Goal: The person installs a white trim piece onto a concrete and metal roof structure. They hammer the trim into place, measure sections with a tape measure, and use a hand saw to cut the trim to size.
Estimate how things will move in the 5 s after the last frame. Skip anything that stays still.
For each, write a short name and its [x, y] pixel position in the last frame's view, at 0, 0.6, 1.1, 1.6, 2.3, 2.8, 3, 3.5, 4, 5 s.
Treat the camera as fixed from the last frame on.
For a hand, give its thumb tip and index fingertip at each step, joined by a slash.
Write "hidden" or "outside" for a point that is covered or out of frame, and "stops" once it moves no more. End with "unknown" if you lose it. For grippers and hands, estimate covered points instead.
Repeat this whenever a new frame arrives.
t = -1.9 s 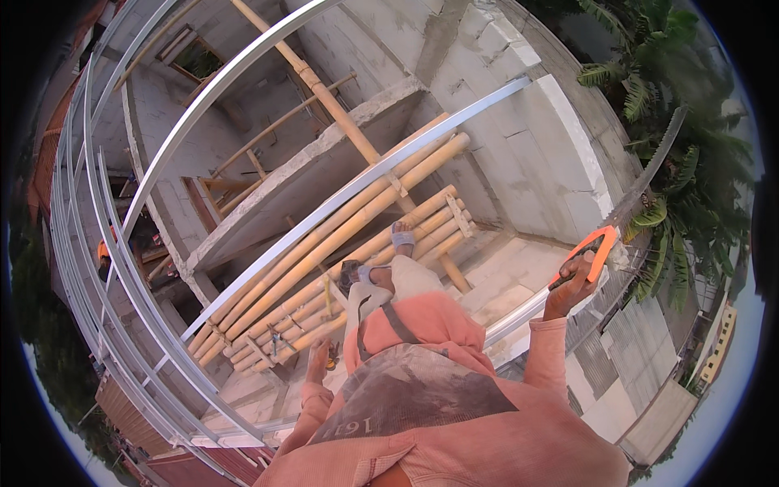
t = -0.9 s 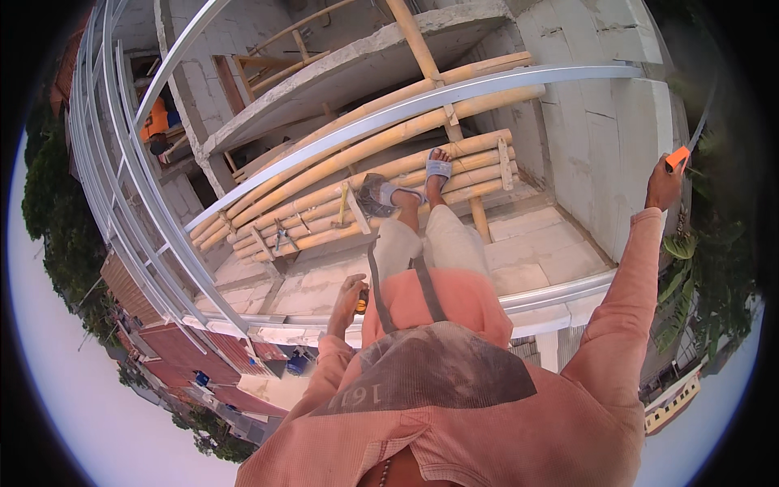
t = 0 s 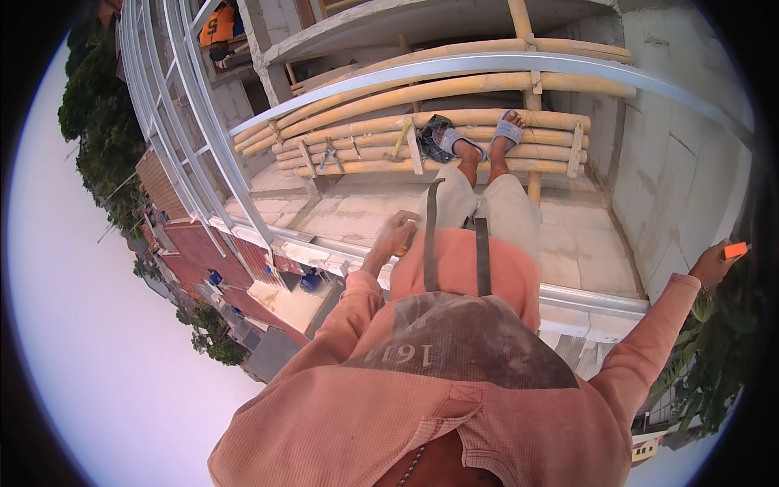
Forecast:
hand saw with orange handle: [738, 250] [752, 200] [745, 198] [747, 196] [745, 203] [743, 197] [744, 198] [743, 196] [742, 205] [748, 184]
black and yellow tape measure: [404, 242] [392, 233] [534, 33] hidden hidden hidden hidden hidden hidden hidden
left hand: [411, 227]/[416, 219] [404, 228]/[398, 208] [554, 33]/[531, 15] unknown
right hand: [724, 238]/[737, 245] [738, 185]/[741, 200] [733, 184]/[733, 199] [735, 182]/[735, 201] [729, 187]/[729, 203] [727, 185]/[728, 197] [727, 186]/[730, 197] [730, 182]/[732, 195] [729, 191]/[730, 203] [741, 165]/[733, 180]

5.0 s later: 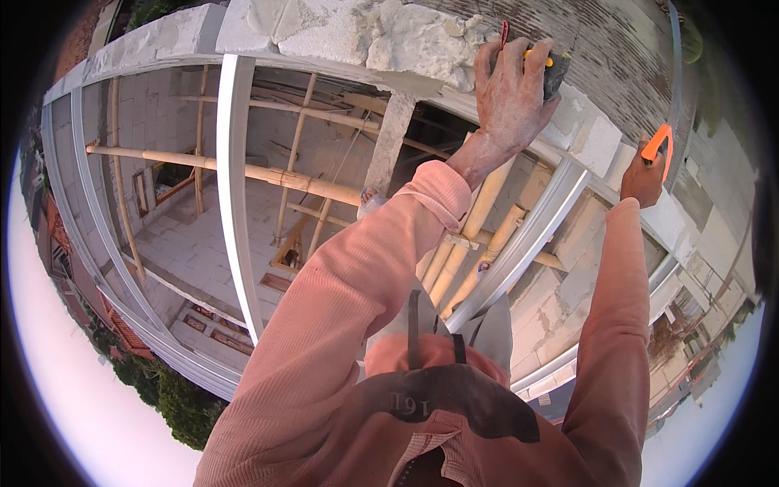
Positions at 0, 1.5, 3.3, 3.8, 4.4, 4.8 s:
hand saw with orange handle: [663, 134] [658, 134] [678, 152] hidden [145, 9] [149, 19]
black and yellow tape measure: [548, 71] [511, 82] [566, 93] [548, 123] [293, 288] hidden
left hand: [549, 95]/[552, 45] [506, 101]/[532, 63] [512, 91]/[533, 76] [528, 160]/[541, 105] [278, 293]/[293, 280] [430, 273]/[437, 270]
right hand: [642, 138]/[647, 157] [637, 136]/[644, 152] [665, 151]/[676, 149] unknown

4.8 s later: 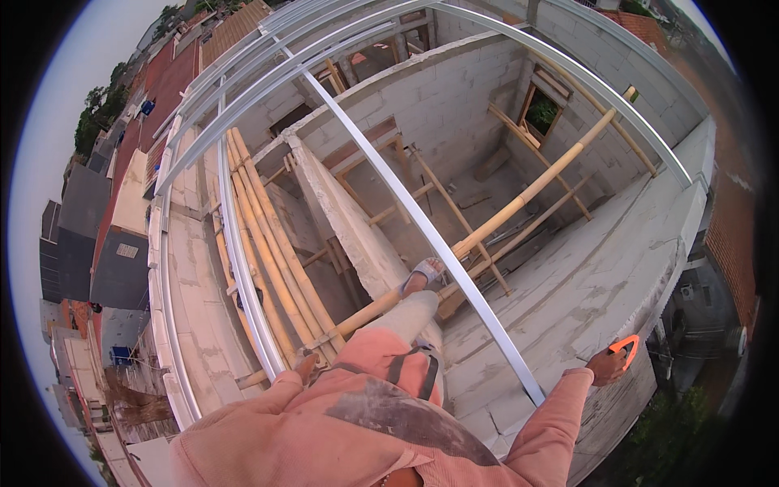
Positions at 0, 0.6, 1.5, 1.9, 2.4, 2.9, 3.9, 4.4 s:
hand saw with orange handle: [631, 345] [630, 342] [630, 343] [630, 345] [628, 355] stops
black and yellow tape measure: hidden hidden hidden [323, 283] [390, 236] [385, 240] stops
left hand: [318, 353]/[316, 355] [344, 352]/[341, 352] [337, 324]/[333, 322] [342, 273]/[337, 272] [411, 216]/[397, 227] [405, 223]/[395, 232] stops
right hand: [616, 342]/[622, 352] [611, 346]/[620, 352] [614, 345]/[618, 355] [617, 345]/[619, 359] [613, 356]/[615, 369] [611, 362]/[610, 380] stops

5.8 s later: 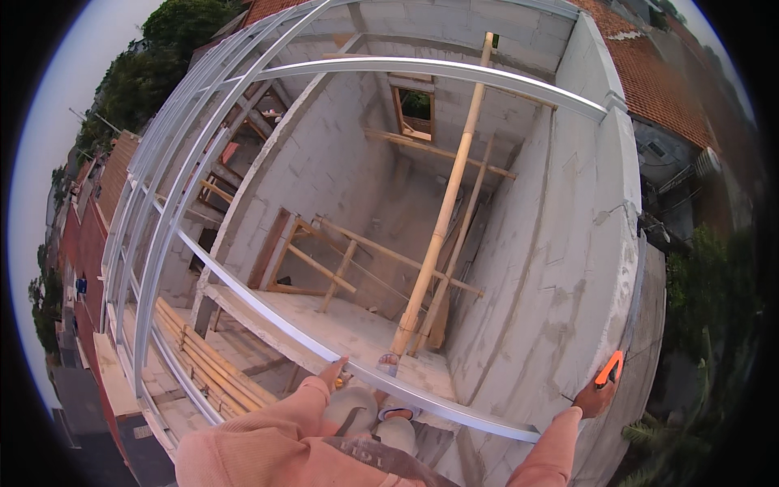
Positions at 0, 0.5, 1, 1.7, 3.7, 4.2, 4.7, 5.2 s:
hand saw with orange handle: [616, 359] [618, 358] [618, 360] [603, 364] [559, 468] [560, 466] [557, 470] [556, 471]
black and yellow tape measure: [341, 380] [337, 380] [324, 378] [573, 317] hidden hidden [613, 359] hidden
left hand: [347, 356]/[347, 364] [342, 356]/[343, 365] [330, 350]/[331, 363] [575, 339]/[572, 310] [617, 382]/[634, 366] [617, 380]/[632, 366] [617, 367]/[629, 357] [615, 373]/[631, 361]
right hand: [601, 373]/[608, 381] [603, 371]/[610, 379] [602, 368]/[611, 379] [596, 372]/[604, 373] [543, 472]/[544, 481] [538, 473]/[545, 479] stops

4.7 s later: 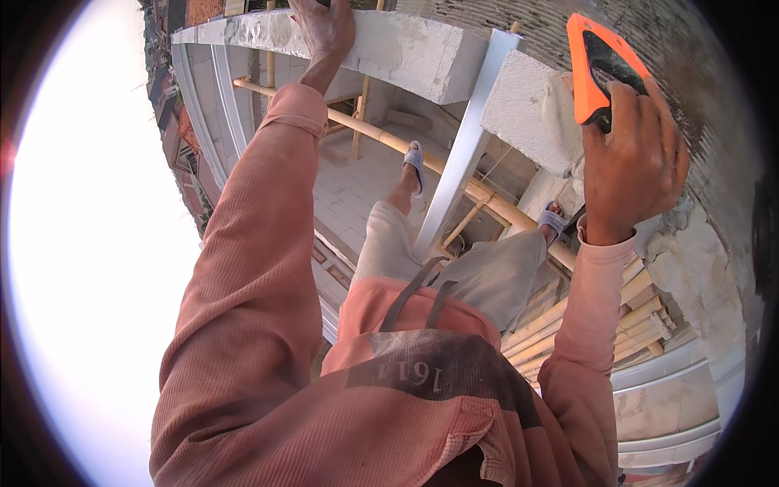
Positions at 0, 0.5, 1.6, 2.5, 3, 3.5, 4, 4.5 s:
hand saw with orange handle: [599, 51] [619, 49] [666, 79] [678, 113] [680, 119] [674, 96] [670, 98] [681, 102]
black and yellow tape measure: [323, 2] hidden hidden outside outside outside outside outside
right hand: [600, 110]/[613, 96] [627, 104]/[635, 88] [640, 101]/[678, 129] [651, 134]/[678, 154] [661, 135]/[683, 155] [659, 140]/[679, 112] [663, 125]/[679, 136] [673, 130]/[691, 135]

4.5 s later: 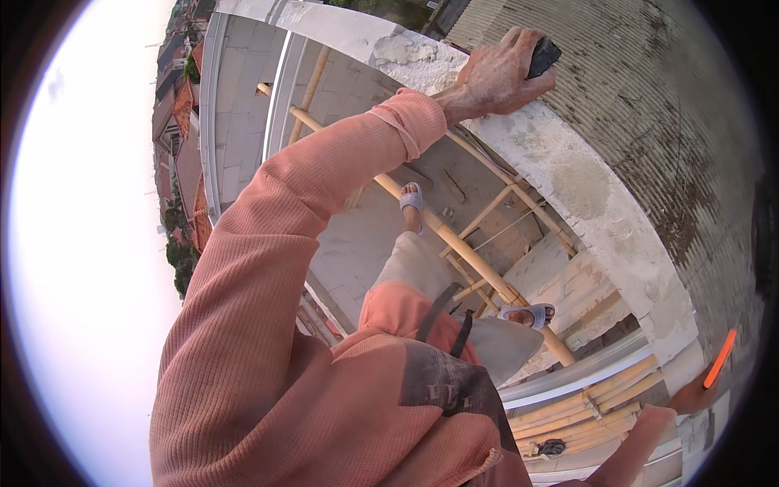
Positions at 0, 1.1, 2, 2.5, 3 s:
hand saw with orange handle: [724, 351] [648, 139] [653, 156] [668, 171] [690, 202]
black and yellow tape measure: [542, 56] outside outside outside outside
left hand: [555, 80]/[538, 39] outside outside outside outside
right hand: [714, 367]/[719, 366] [642, 158]/[661, 168] [644, 167]/[659, 185] [658, 182]/[676, 205] [683, 204]/[698, 230]

